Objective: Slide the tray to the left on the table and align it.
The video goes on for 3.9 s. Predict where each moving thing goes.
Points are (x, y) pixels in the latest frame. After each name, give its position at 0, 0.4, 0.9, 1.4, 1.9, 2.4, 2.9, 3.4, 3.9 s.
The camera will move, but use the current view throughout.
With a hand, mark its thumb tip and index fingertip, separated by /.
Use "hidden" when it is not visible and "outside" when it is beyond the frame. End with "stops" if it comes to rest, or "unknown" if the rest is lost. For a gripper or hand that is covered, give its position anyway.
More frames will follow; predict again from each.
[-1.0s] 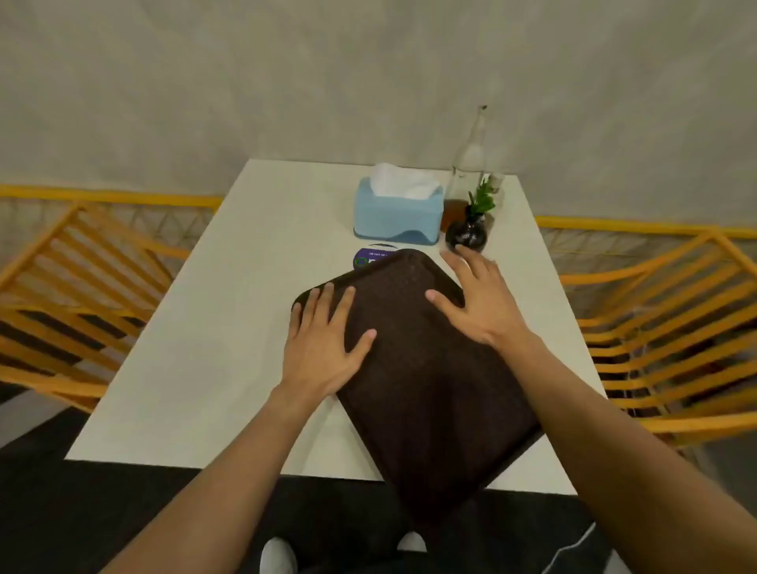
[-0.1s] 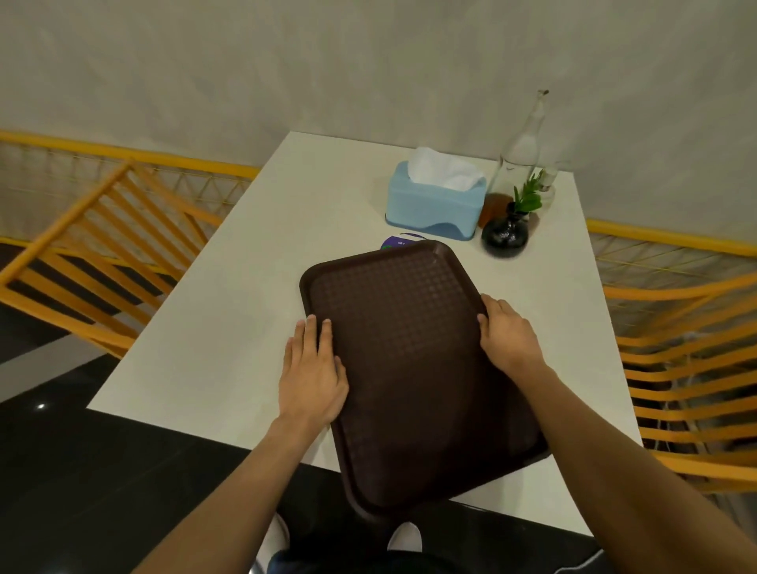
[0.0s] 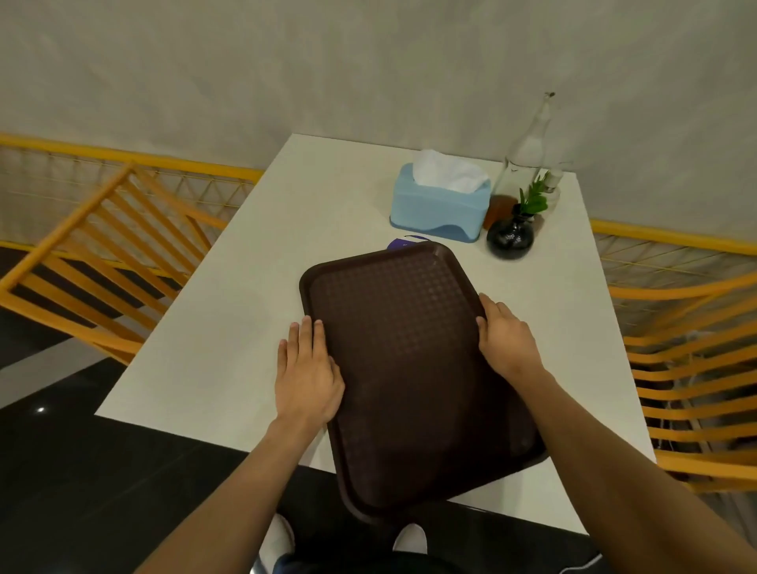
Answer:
dark brown tray: (414, 366) (359, 352) (304, 337) (281, 314) (274, 296) (266, 311) stops
left hand: (329, 353)/(315, 320) (276, 332)/(270, 302) (229, 307)/(228, 277) (213, 283)/(213, 262) (212, 262)/(215, 242) (201, 278)/(202, 249) (202, 280)/(207, 254) (202, 276)/(205, 249) (204, 276)/(202, 245)
right hand: (481, 317)/(484, 297) (433, 314)/(443, 296) (385, 315)/(399, 298) (346, 300)/(375, 278) (333, 288)/(366, 267) (327, 303)/(364, 281) (329, 305)/(365, 284) (329, 300)/(364, 279) (327, 297)/(366, 279)

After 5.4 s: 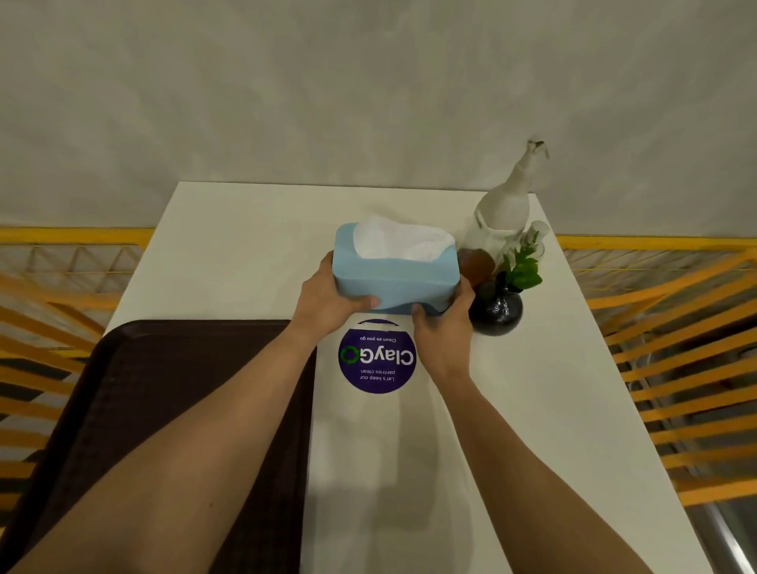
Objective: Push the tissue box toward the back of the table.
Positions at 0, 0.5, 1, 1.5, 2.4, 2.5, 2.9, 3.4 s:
light blue tissue box: (396, 270) (354, 252) (210, 234) (155, 223) (207, 188) (207, 186) (213, 181) (211, 181)
left hand: (381, 301)/(350, 254) (332, 286)/(302, 231) (178, 271)/(147, 210) (124, 254)/(99, 201) (186, 208)/(165, 173) (187, 206)/(166, 172) stops
right hand: (418, 306)/(455, 276) (374, 293)/(417, 248) (232, 276)/(280, 227) (171, 251)/(225, 208) (220, 204)/(256, 175) (220, 202)/(254, 174) (225, 201)/(262, 178) (229, 201)/(262, 178)

